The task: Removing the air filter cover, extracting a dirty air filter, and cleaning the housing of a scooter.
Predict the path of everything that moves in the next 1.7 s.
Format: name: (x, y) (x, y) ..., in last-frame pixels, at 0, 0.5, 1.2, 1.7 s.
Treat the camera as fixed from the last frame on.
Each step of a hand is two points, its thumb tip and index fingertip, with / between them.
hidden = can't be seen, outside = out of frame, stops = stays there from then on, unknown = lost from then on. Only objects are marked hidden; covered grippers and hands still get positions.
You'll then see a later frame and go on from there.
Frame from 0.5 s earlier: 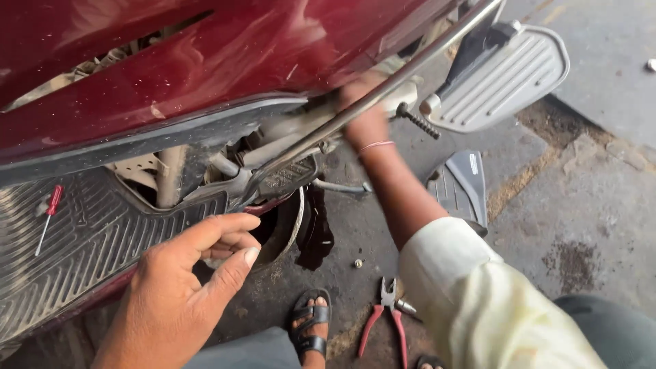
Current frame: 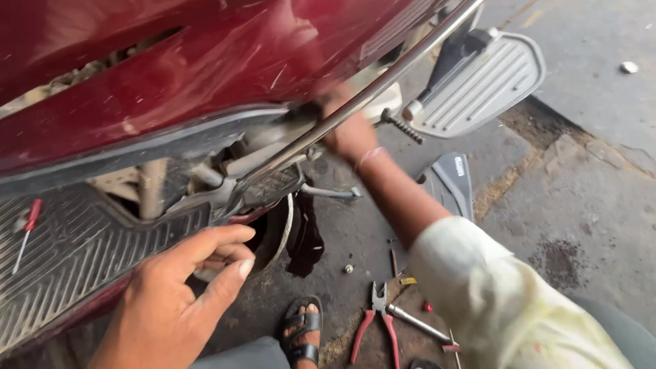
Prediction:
green cleaning rag: (305, 112) (306, 108) (403, 55) (406, 47)
left hand: (245, 264)/(248, 235) (238, 264)/(238, 232) (242, 258)/(241, 234) (235, 268)/(233, 243)
right hand: (336, 98)/(330, 81) (316, 116)/(312, 100) (404, 70)/(422, 58) (405, 58)/(400, 56)

